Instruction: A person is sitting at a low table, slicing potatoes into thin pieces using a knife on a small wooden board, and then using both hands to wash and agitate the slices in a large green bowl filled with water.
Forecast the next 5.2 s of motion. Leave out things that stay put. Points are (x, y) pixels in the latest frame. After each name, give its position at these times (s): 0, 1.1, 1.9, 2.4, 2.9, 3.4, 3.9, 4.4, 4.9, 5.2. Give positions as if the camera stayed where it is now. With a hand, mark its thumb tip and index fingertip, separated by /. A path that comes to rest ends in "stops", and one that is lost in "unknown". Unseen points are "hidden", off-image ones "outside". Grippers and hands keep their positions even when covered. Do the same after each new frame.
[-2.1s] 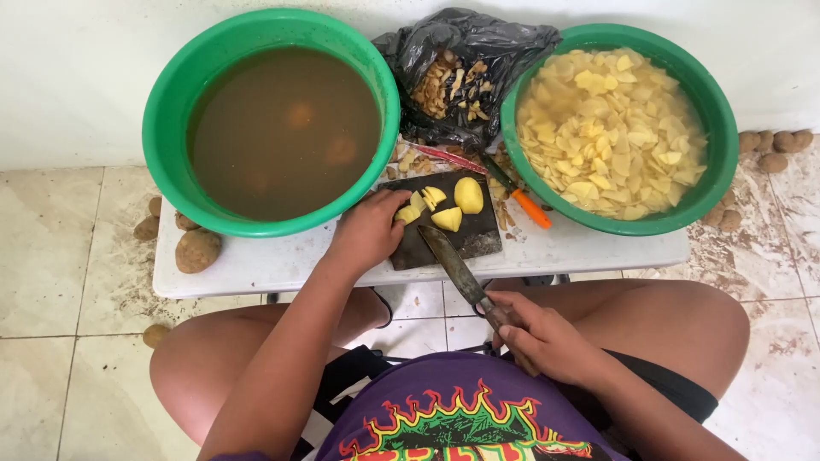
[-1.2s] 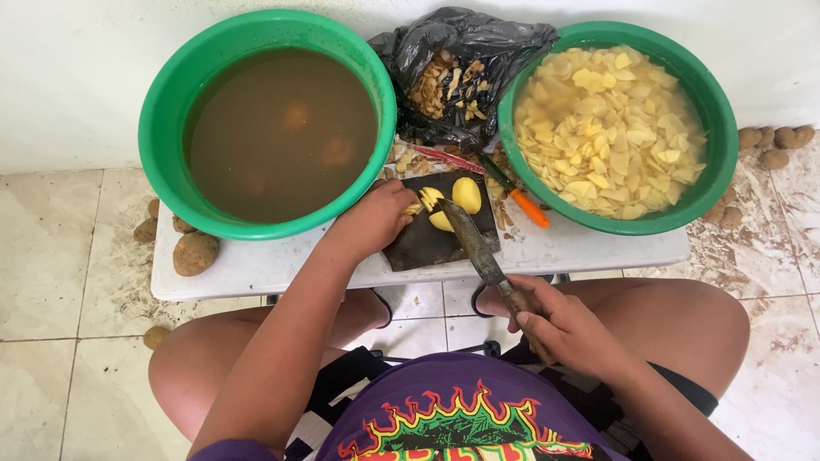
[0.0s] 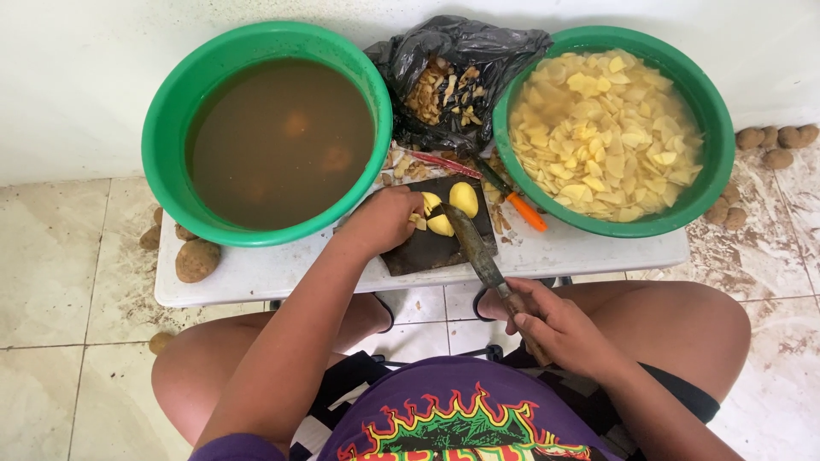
knife with wooden handle: (488, 271) (490, 271) (489, 273) (502, 260) stops
small bunch of potato slices: (427, 205) (427, 205) (427, 204) (427, 204) (421, 209) (422, 227) stops
left hand: (405, 223)/(416, 218) (405, 230)/(415, 229) (453, 160)/(463, 135) (424, 213)/(434, 189) (419, 218)/(424, 202) (414, 233)/(422, 222) (417, 235)/(422, 222) (417, 240)/(418, 222) (420, 240)/(422, 230) (416, 241)/(422, 231)
right hand: (520, 317)/(506, 282) (519, 316)/(506, 281) (522, 326)/(507, 287) (527, 314)/(518, 273) stops

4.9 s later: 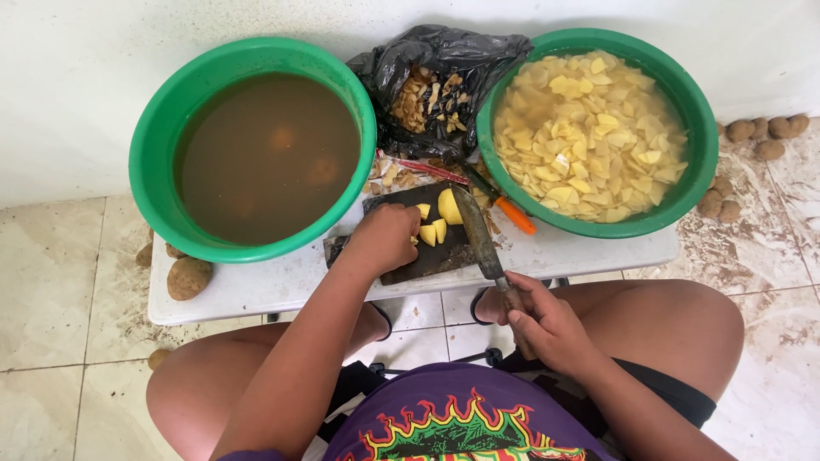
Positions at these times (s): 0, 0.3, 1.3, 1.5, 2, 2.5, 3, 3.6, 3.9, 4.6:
knife with wooden handle: (489, 262) (490, 263) (494, 260) (494, 259) (467, 279) (399, 211) (395, 200) (420, 231) stops
mass of soaked potato slices: (589, 136) (589, 136) (589, 136) (589, 136) (589, 136) (589, 136) (609, 136) (585, 142) (594, 130) (598, 125)
left hand: (409, 248)/(410, 238) (405, 249)/(411, 239) (421, 204)/(435, 184) (416, 221)/(428, 203) (421, 194)/(431, 186) (536, 152)/(538, 162) (567, 178)/(576, 129) (575, 182)/(580, 94) (584, 161)/(599, 80) (585, 122)/(595, 105)
right hand: (516, 312)/(506, 272) (516, 312)/(508, 272) (518, 311)/(511, 270) (516, 310)/(510, 269) (491, 323)/(484, 288) (452, 264)/(442, 250) (454, 253)/(447, 238) (601, 110)/(633, 95) (598, 126)/(610, 99) (623, 112)/(634, 100)

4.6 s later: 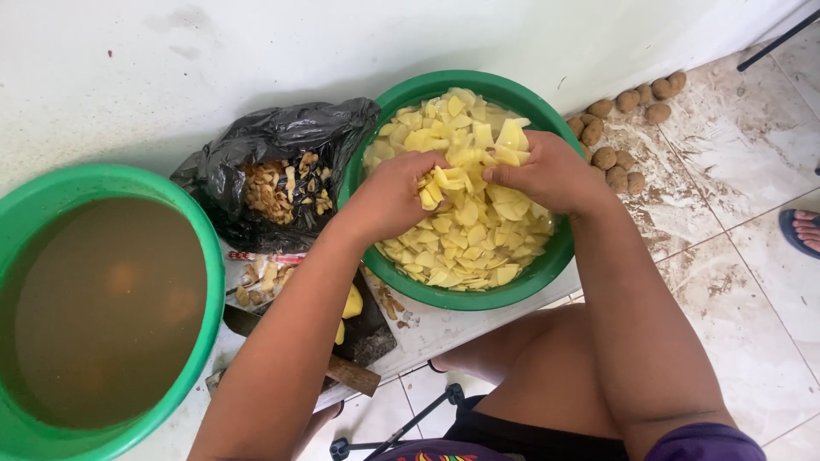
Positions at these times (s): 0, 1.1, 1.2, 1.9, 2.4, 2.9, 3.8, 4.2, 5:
black plastic bag of peels: (275, 177) (275, 177) (275, 177) (275, 177) (275, 177) (275, 177) (259, 177) (289, 172) (275, 179)
mass of soaked potato slices: (464, 186) (462, 193) (461, 192) (466, 206) (464, 204) (462, 197) (455, 195) (455, 195) (464, 201)
left hand: (441, 199)/(448, 176) (457, 181)/(421, 101) (457, 187)/(424, 98) (444, 228)/(468, 188) (452, 247)/(459, 206) (458, 225)/(452, 189) (373, 133)/(367, 109) (273, 80)/(288, 73) (450, 254)/(455, 177)
right hand: (476, 182)/(486, 161) (442, 145)/(456, 104) (431, 162)/(441, 121) (483, 233)/(474, 196) (461, 245)/(464, 202) (464, 216)/(479, 206) (503, 180)/(498, 173) (516, 175)/(490, 156) (485, 244)/(469, 180)

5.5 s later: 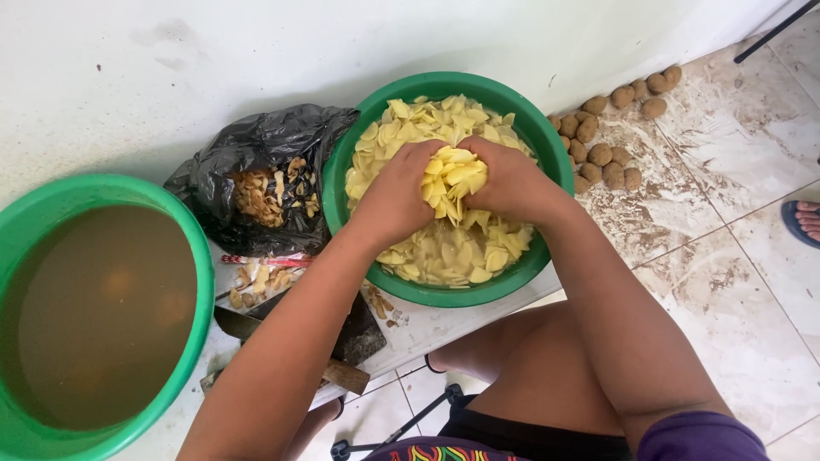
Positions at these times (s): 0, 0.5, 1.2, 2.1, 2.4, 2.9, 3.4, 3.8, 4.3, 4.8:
left hand: (425, 205)/(444, 143) (419, 192)/(442, 143) (440, 183)/(450, 148) (434, 167)/(441, 158) (429, 168)/(428, 153) (456, 174)/(439, 137) (462, 190)/(438, 146) (445, 191)/(437, 154) (445, 199)/(422, 152) (437, 201)/(434, 157)
right hand: (462, 203)/(445, 154) (477, 190)/(470, 154) (462, 168)/(465, 152) (466, 170)/(466, 164) (471, 204)/(477, 170) (455, 201)/(456, 168) (448, 217)/(453, 179) (453, 208)/(459, 184) (444, 201)/(454, 160) (452, 206)/(465, 180)

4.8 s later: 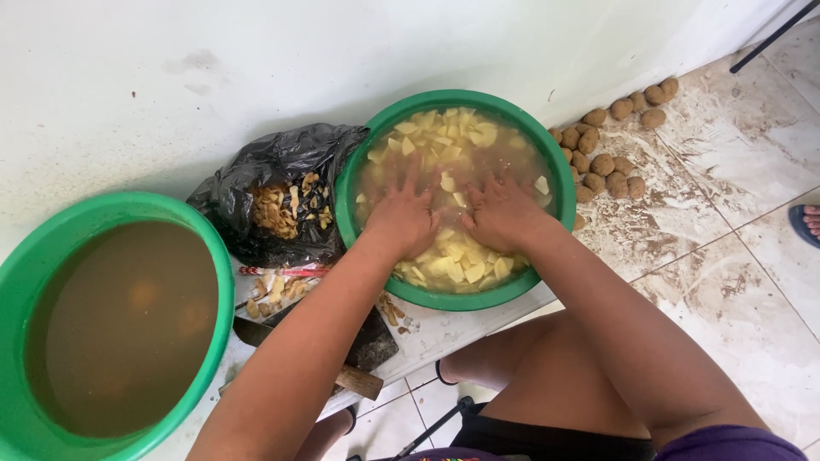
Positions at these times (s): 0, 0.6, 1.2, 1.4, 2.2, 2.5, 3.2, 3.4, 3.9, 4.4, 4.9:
knife with wooden handle: (307, 357) (307, 357) (307, 357) (307, 357) (302, 388) (297, 415) (308, 375) (299, 415) (295, 433) (304, 426) (300, 424)
peeled potato wedge: hidden hidden (344, 339) (344, 339) (344, 339) (344, 339) (329, 364) (292, 379) (291, 380) (289, 368) (289, 364)
left hand: (444, 209)/(439, 168) (440, 214)/(433, 194) (439, 198)/(444, 174) (437, 186)/(451, 166) (308, 388)/(315, 373) (278, 420)/(285, 410) (329, 377)/(328, 364) (290, 391)/(290, 368) (288, 383)/(282, 367) (289, 374)/(285, 372) (289, 372)/(287, 373)
right hand: (458, 215)/(470, 190) (459, 212)/(474, 198) (487, 196)/(494, 187) (486, 190)/(487, 177) (371, 393)/(364, 368) (359, 395)/(354, 380) (406, 375)/(403, 343) (377, 399)/(380, 352) (365, 419)/(363, 375) (372, 432)/(361, 383) (371, 436)/(354, 389)

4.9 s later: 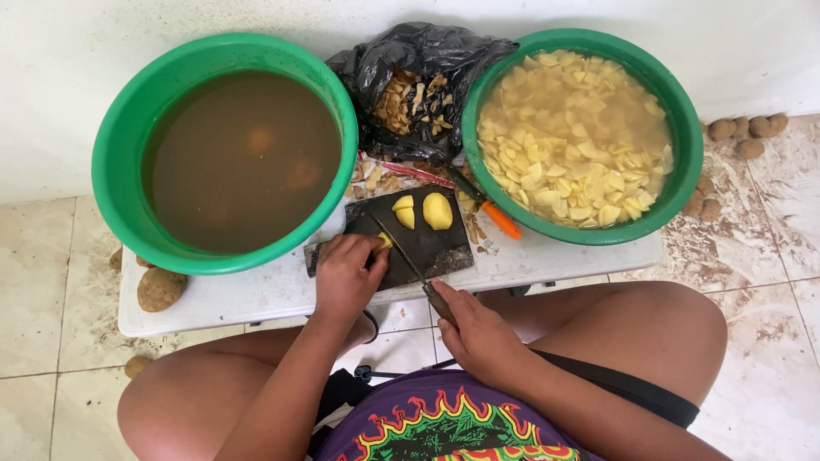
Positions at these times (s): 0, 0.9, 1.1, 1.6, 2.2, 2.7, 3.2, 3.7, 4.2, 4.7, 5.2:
knife with wooden handle: (418, 275) (431, 293) (441, 298) (434, 294) (434, 294) (431, 295) (436, 296) (436, 292) (434, 290) stops
right hand: (443, 324)/(435, 281) (460, 347)/(450, 301) (474, 350)/(464, 306) (466, 347)/(456, 304) (467, 349)/(457, 306) (461, 348)/(452, 305) (466, 346)/(456, 304) (464, 341)/(458, 299) stops

